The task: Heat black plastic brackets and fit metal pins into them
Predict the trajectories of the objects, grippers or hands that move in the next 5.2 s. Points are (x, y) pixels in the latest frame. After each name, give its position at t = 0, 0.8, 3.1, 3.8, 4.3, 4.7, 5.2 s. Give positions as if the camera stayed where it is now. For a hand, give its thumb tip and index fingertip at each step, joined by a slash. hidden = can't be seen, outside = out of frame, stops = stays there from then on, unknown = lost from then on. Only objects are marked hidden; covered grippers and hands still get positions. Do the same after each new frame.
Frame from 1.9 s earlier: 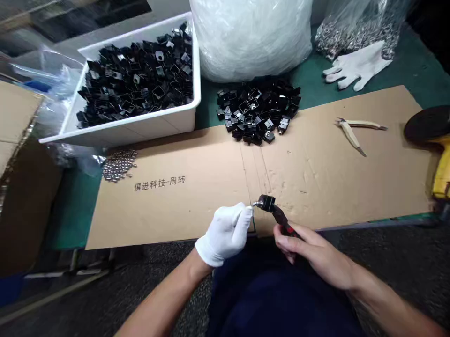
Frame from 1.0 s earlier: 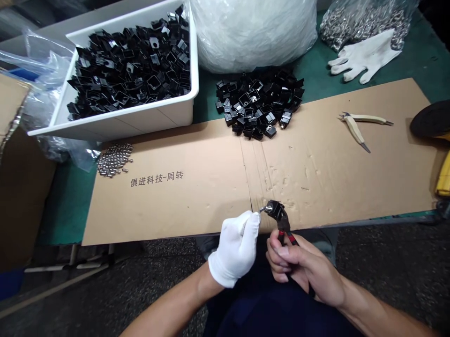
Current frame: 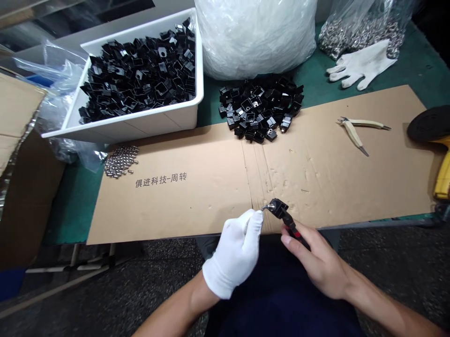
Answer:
metal hex key: (257, 214) (249, 198) hidden (176, 184) (176, 187) hidden hidden
red and black pliers: (292, 228) (296, 210) (293, 160) (281, 140) (274, 141) (356, 162) outside
yellow heat gun: (437, 139) (437, 139) (437, 139) (437, 139) (437, 139) (437, 139) (436, 129)
black plastic bracket: (278, 208) (281, 189) hidden hidden hidden hidden hidden
black plastic bracket: hidden hidden hidden hidden hidden (339, 137) outside
left hand: (258, 214)/(256, 236) (248, 194)/(243, 217) unknown
right hand: (285, 236)/(285, 245) (287, 216)/(288, 225) (291, 164)/(291, 160) (280, 141)/(281, 137) (270, 148)/(278, 142) (350, 163)/(340, 165) outside

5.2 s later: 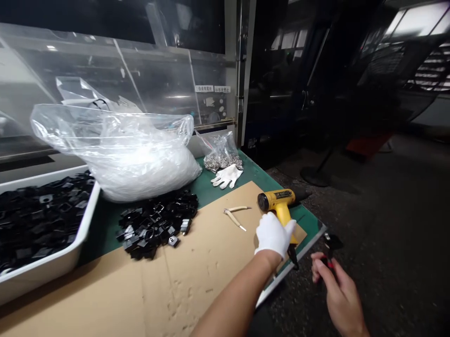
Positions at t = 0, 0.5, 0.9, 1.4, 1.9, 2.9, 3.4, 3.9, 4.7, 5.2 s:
red and black pliers: (328, 261) (324, 262) (327, 276) (253, 268) (225, 267) stops
yellow heat gun: (280, 201) (280, 199) (274, 202) (155, 290) (119, 322) (114, 326) (118, 326) stops
black plastic bracket: (333, 242) (330, 243) (334, 252) (254, 242) (225, 243) (226, 248) stops
left hand: (294, 223)/(276, 221) (294, 218)/(279, 213) (282, 224)/(275, 218) (179, 327)/outside outside outside unknown
right hand: (320, 262)/(313, 259) (315, 263)/(307, 260) (318, 274)/(306, 268) (247, 270)/(243, 273) (220, 272)/(217, 274) (220, 279)/(217, 277) (221, 279)/(216, 276) (225, 280)/(216, 275) stops

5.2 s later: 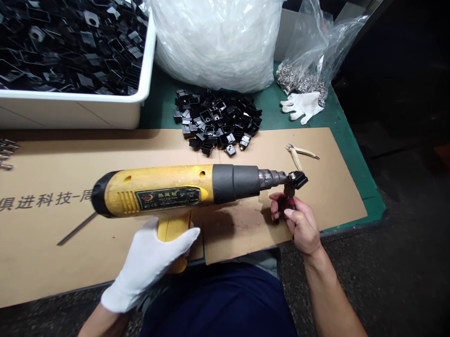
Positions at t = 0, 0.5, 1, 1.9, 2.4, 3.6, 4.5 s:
red and black pliers: (289, 199) (289, 200) (290, 200) (290, 200) (289, 201) (299, 192) (305, 193)
black plastic bracket: (297, 180) (298, 179) (298, 180) (298, 179) (298, 180) (293, 177) (288, 184)
left hand: (198, 227)/(186, 225) (197, 228)/(186, 226) (197, 227)/(187, 223) (199, 228)/(186, 226) (199, 227)/(187, 227) (197, 227)/(186, 234) (194, 228)/(182, 226)
right hand: (284, 210)/(273, 198) (285, 211)/(273, 198) (285, 211)/(273, 198) (285, 210)/(273, 198) (284, 212)/(273, 200) (287, 196)/(298, 180) (290, 192)/(311, 185)

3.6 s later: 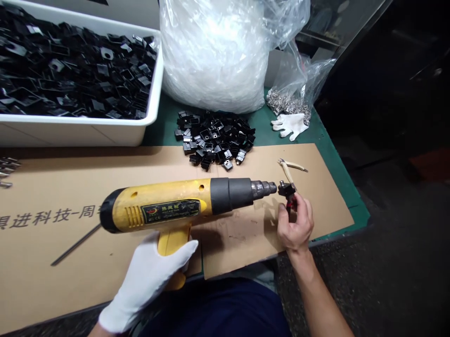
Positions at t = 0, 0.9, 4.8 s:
yellow heat gun: (179, 203) (174, 208) (170, 208)
black plastic bracket: (286, 189) (281, 195) (275, 201)
left hand: (198, 239)/(186, 248) (195, 241)/(182, 240) (186, 245)/(172, 237)
right hand: (281, 207)/(291, 192) (284, 203)/(302, 197) (291, 206)/(296, 199)

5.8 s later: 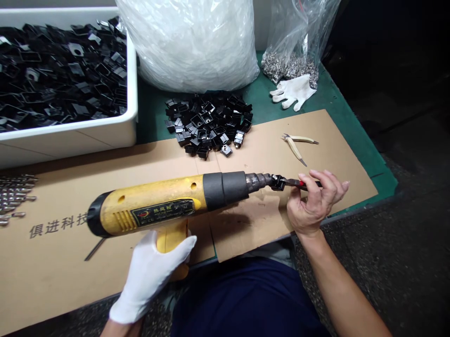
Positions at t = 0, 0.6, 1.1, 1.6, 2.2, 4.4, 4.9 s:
red and black pliers: (300, 184) (300, 185) (298, 185) (297, 184) (295, 184) hidden (298, 233)
yellow heat gun: (173, 201) (173, 201) (173, 200) (171, 200) (169, 200) hidden (355, 150)
black plastic bracket: (277, 183) (277, 183) (276, 182) (275, 181) (273, 181) hidden (290, 222)

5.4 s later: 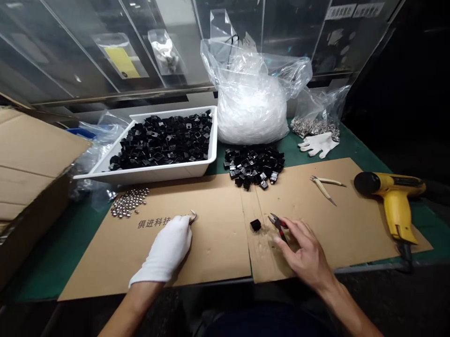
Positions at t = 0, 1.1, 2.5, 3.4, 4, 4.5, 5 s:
metal hex key: (186, 223) (220, 236) (208, 239) (227, 258) (232, 261) (232, 261) hidden
red and black pliers: (283, 228) (264, 217) (274, 235) (274, 255) (273, 258) (272, 261) (272, 270)
black plastic bracket: (256, 225) (253, 223) (254, 229) (258, 245) (255, 247) (255, 246) (262, 243)
left hand: (189, 224)/(194, 223) (222, 237)/(224, 235) (213, 239)/(217, 232) (235, 259)/(239, 245) (239, 262)/(243, 250) (241, 255)/(246, 252) unknown
right hand: (280, 240)/(280, 220) (270, 221)/(270, 215) (278, 243)/(268, 235) (277, 264)/(263, 256) (273, 272)/(264, 263) (271, 275)/(265, 274) (269, 291)/(274, 286)

